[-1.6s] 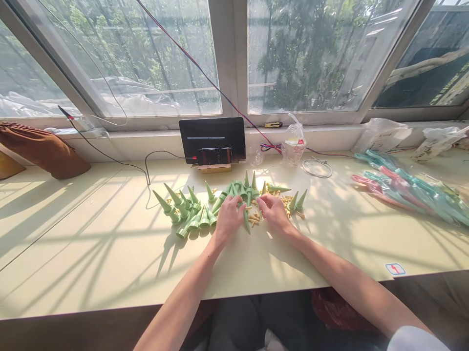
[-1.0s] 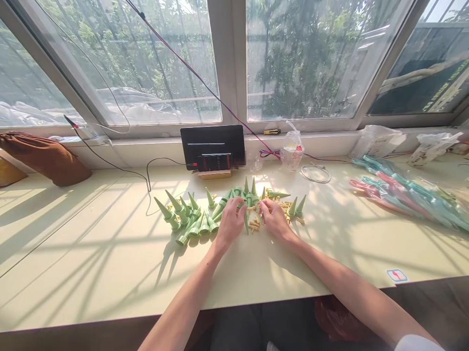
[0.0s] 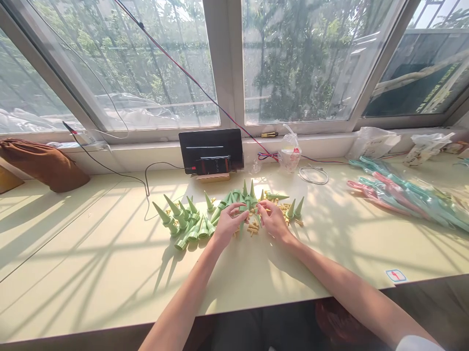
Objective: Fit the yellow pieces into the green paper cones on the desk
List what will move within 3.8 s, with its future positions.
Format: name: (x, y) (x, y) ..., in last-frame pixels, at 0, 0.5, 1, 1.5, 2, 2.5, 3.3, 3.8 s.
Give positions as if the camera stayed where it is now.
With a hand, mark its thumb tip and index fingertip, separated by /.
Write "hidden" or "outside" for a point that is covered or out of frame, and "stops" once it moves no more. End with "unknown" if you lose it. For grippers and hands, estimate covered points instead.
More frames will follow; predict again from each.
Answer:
small yellow piece: (256, 206) (255, 208) (252, 211) (250, 212) (249, 213) (249, 213) hidden hidden
right hand: (258, 205)/(257, 210) (257, 205)/(256, 212) (255, 209)/(254, 214) stops

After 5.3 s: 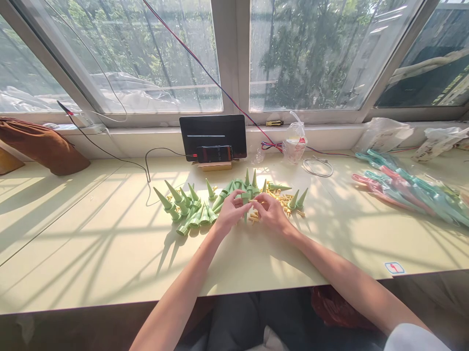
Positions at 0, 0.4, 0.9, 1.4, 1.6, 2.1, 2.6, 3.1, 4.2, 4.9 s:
right hand: (253, 201)/(254, 205) (255, 198)/(261, 212) (255, 198)/(258, 210) (254, 200)/(257, 210) (255, 198)/(261, 213) (252, 202)/(254, 203) (254, 198)/(261, 211) (253, 201)/(254, 205) (252, 203)/(254, 206) (255, 199)/(263, 214)

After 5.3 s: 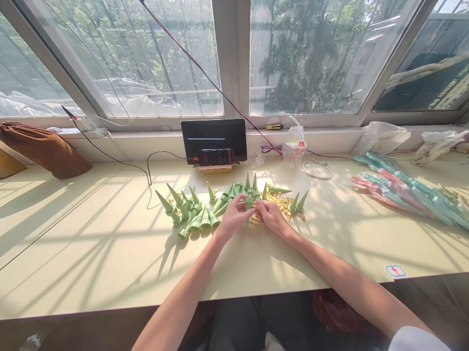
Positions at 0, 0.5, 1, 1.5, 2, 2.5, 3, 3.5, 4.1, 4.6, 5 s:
green paper cone: (248, 219) (246, 219) (247, 220) (248, 220) (249, 218) (250, 204) (251, 204) (251, 205) (254, 207) (256, 209) (248, 204)
left hand: (258, 209)/(252, 200) (256, 206)/(248, 200) (258, 208)/(250, 200) (258, 209)/(251, 200) (259, 208)/(251, 201) (258, 208)/(254, 200) (257, 209)/(256, 200) (257, 209)/(255, 200) (250, 203)/(253, 196) (255, 209)/(259, 205) (251, 203)/(245, 211)

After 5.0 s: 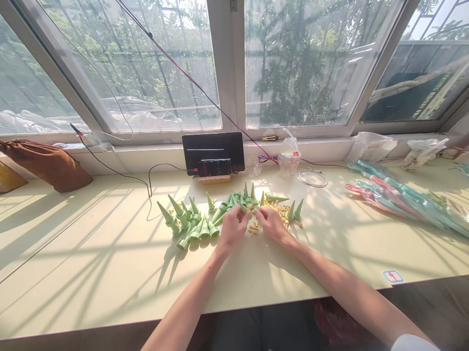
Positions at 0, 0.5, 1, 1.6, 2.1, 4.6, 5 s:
green paper cone: (247, 213) (245, 213) (169, 230) (145, 231) (155, 234) stops
left hand: (250, 212)/(245, 220) (250, 213)/(243, 222) (187, 233)/(183, 235) (155, 233)/(156, 238) (164, 236)/(163, 242) unknown
right hand: (255, 210)/(264, 220) (252, 218)/(259, 226) (251, 219)/(259, 228) (252, 218)/(261, 228) (252, 219)/(261, 228) (251, 224)/(256, 232) (251, 225)/(256, 233)

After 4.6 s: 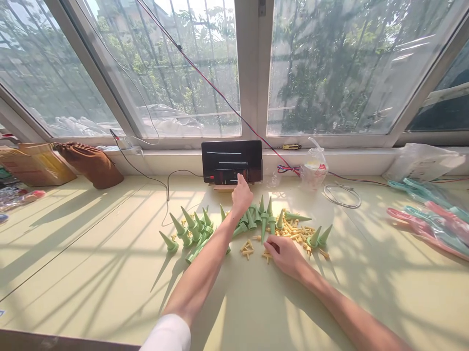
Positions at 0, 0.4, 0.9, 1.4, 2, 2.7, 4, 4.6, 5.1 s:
right hand: (267, 242)/(273, 253) (268, 244)/(273, 254) (268, 243)/(273, 254) (268, 244)/(274, 254) (268, 243)/(274, 254) (268, 243)/(273, 253) (262, 246)/(263, 234) (268, 238)/(266, 231) (271, 233)/(271, 234)

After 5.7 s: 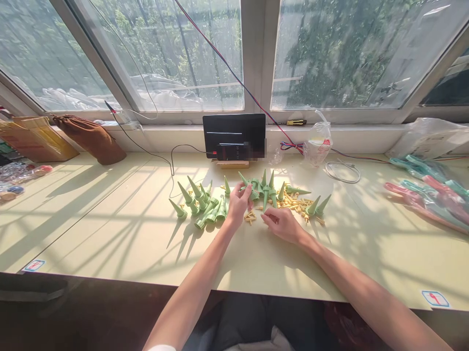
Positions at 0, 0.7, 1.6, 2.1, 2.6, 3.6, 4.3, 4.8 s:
green paper cone: (245, 183) (249, 183) (253, 186) (254, 190) (255, 191) (255, 192) (261, 197) (266, 202)
small yellow piece: hidden hidden (252, 217) (251, 218) (255, 220) (261, 208) (271, 200) (271, 201)
left hand: (253, 184)/(252, 187) (257, 186)/(255, 190) (258, 188)/(256, 193) (260, 189)/(256, 193) (262, 190)/(256, 196) (260, 189)/(261, 193) (266, 193)/(263, 197) (269, 196)/(264, 200)
right hand: (263, 215)/(268, 225) (269, 206)/(270, 214) (258, 224)/(252, 219) (256, 224)/(252, 225) (259, 224)/(256, 226) (263, 212)/(265, 213) (274, 199)/(275, 201) (274, 199)/(275, 201)

